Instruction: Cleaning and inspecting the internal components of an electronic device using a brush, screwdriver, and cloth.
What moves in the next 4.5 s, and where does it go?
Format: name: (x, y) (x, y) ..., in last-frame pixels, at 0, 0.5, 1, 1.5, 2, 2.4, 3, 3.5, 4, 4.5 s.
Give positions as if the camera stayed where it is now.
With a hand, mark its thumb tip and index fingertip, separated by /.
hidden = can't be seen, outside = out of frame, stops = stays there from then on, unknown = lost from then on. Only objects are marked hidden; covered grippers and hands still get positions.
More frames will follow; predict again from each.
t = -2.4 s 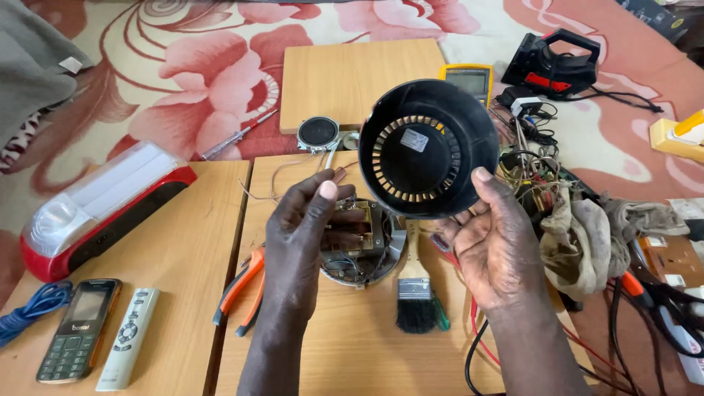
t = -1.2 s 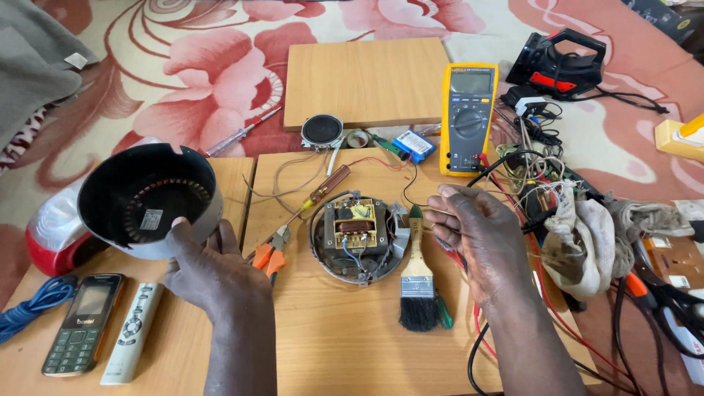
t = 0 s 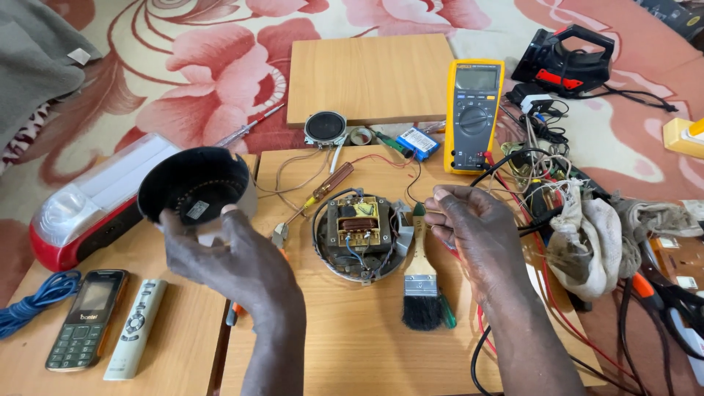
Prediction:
round black and grey plastic housing cover: (198, 191) (222, 169) stops
paintbrush with green-tipped wooden handle: (420, 271) (420, 271) (420, 271) (420, 271) (420, 271) (420, 271) (420, 271) (420, 271) (422, 265) (482, 196)
left hand: (228, 217)/(154, 223) (273, 197)/(243, 178) (319, 198)/(325, 189) (324, 206)/(327, 196) (303, 199)/(305, 199) (302, 199)/(304, 202) (307, 189)/(310, 198) (347, 198)/(354, 198) (308, 208)/(313, 213) (331, 220)/(327, 224)
right hand: (438, 193)/(439, 190) (421, 202)/(423, 196) (422, 208)/(415, 198) (423, 207)/(415, 198) (422, 222)/(431, 218) (420, 216)/(418, 207) (401, 211)/(396, 202) (404, 198)/(406, 203) (408, 269)/(431, 206) (449, 204)/(446, 195)

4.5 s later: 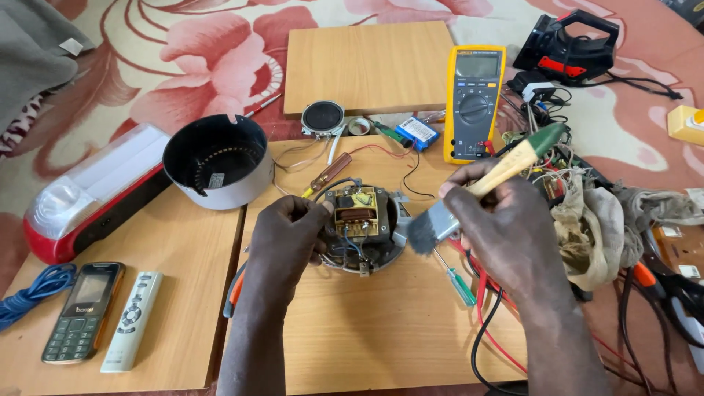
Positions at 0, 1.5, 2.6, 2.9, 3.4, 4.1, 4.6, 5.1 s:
paintbrush with green-tipped wooden handle: (484, 185) (452, 171) (458, 179) (424, 190) (404, 204) (389, 211) (387, 211) (475, 174)
left hand: (330, 211)/(326, 216) (333, 206)/(326, 194) (333, 215)/(329, 187) (338, 222)/(335, 183) (346, 230)/(334, 185) (342, 238)/(334, 186) (340, 247)/(337, 187) (350, 253)/(338, 193)
right hand: (450, 194)/(447, 186) (436, 164)/(417, 159) (448, 168)/(426, 184) (408, 178)/(404, 210) (378, 193)/(393, 226) (372, 198)/(368, 216) (370, 199)/(360, 212) (484, 156)/(447, 161)

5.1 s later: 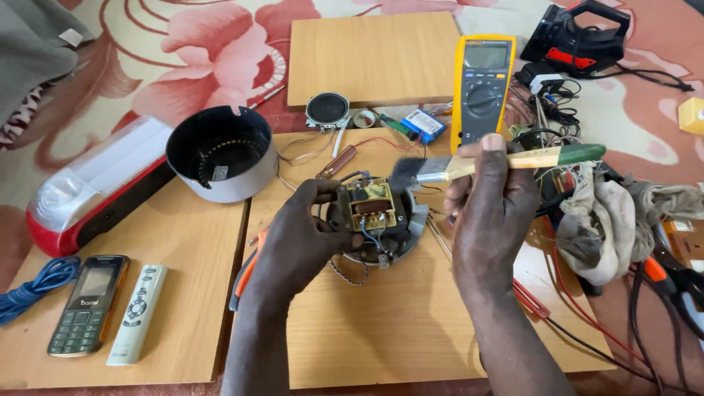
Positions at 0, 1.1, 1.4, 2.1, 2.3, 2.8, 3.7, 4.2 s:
paintbrush with green-tipped wooden handle: (489, 164) (273, 175) (259, 177) (291, 190) (294, 177) (289, 177) (390, 166) (417, 145)
left hand: (356, 247)/(343, 186) (325, 165)/(344, 207) (290, 150)/(310, 161) (332, 195)/(335, 197) (335, 181)/(328, 174) (317, 171)/(331, 188) (393, 213)/(361, 137) (418, 241)/(419, 207)
right hand: (495, 146)/(457, 152) (398, 166)/(390, 173) (417, 169)/(412, 173) (407, 183)/(399, 180) (404, 186)/(399, 179) (405, 187)/(399, 182) (375, 181)/(377, 158) (414, 157)/(409, 155)

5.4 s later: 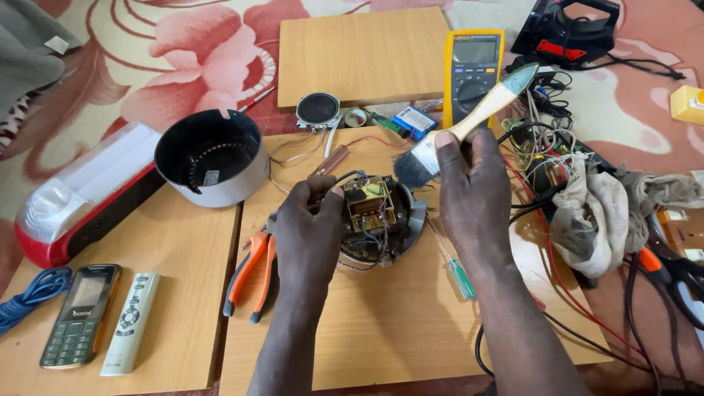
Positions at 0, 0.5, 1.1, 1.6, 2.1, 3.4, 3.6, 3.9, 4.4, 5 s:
paintbrush with green-tipped wooden handle: (464, 128) (378, 144) (361, 154) (465, 120) (467, 122) (442, 137) (482, 121) (474, 150) (467, 161) (467, 161)
left hand: (340, 192)/(338, 180) (344, 202)/(347, 179) (341, 200)/(338, 173) (337, 180)/(342, 140) (336, 171)/(337, 138) (342, 192)/(348, 177) (346, 177)/(351, 174) (409, 196)/(347, 173) (390, 225)/(347, 160) (382, 238)/(339, 151)
right hand: (448, 137)/(450, 138) (376, 159)/(370, 140) (375, 164)/(372, 144) (441, 135)/(448, 128) (436, 134)/(443, 126) (398, 144)/(406, 132) (477, 119)/(467, 112) (465, 155)/(469, 153) (425, 209)/(436, 215) (435, 197)/(444, 208)

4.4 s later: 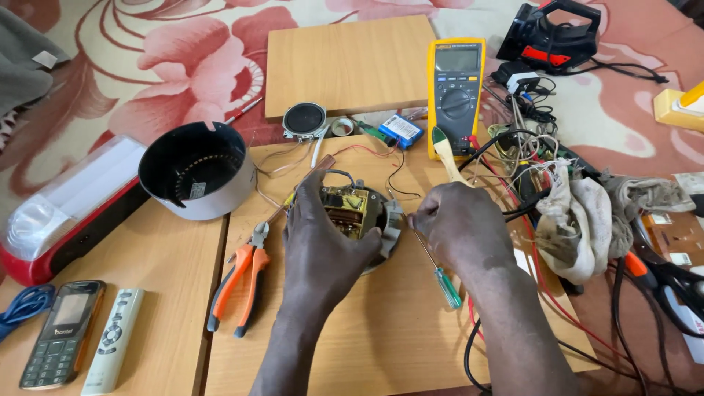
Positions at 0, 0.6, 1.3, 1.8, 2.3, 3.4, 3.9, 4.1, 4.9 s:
green-handled screwdriver: (439, 273) (435, 259) (463, 186) (438, 211) (430, 210) (448, 200) (445, 199) (418, 194) (468, 158)
left hand: (373, 233)/(329, 168) (365, 246)/(321, 160) (365, 250)/(321, 156) (365, 247)/(319, 158) (366, 247)/(319, 156) (316, 173)/(322, 149) (325, 195)/(331, 154) (326, 206)/(334, 157) (326, 200)/(334, 157)
right hand: (411, 215)/(422, 221) (419, 203)/(429, 214) (432, 153)/(400, 163) (395, 196)/(382, 206) (389, 190)/(379, 206) (405, 188)/(394, 192) (394, 182)/(390, 174) (386, 181)/(374, 171) (425, 169)/(414, 165)

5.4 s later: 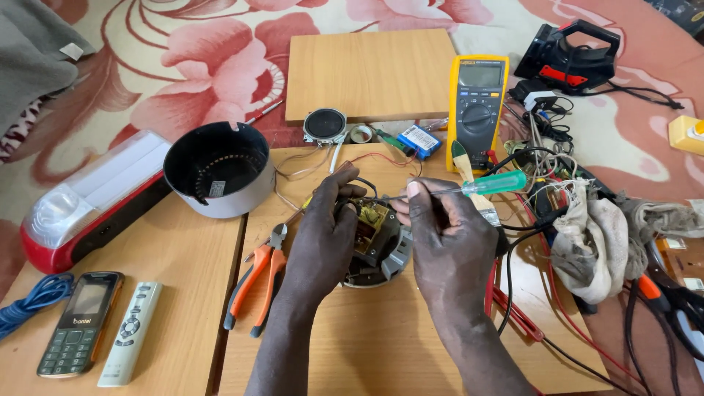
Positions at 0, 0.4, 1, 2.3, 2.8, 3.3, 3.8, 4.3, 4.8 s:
green-handled screwdriver: (471, 188) (449, 211) (447, 217) (452, 214) (466, 206) (475, 211) (482, 215) (484, 209) (479, 206)
left hand: (346, 208)/(354, 166) (346, 208)/(354, 167) (346, 207)/(353, 167) (348, 207)/(353, 168) (348, 209)/(360, 185) (349, 209)/(361, 196) stops
right hand: (417, 188)/(409, 186) (407, 199)/(402, 190) (405, 201)/(400, 202) (402, 203)/(400, 196) (413, 198)/(408, 192) (417, 198)/(416, 193) (422, 200)/(419, 197) (425, 198)/(421, 196) (419, 198)/(419, 192)

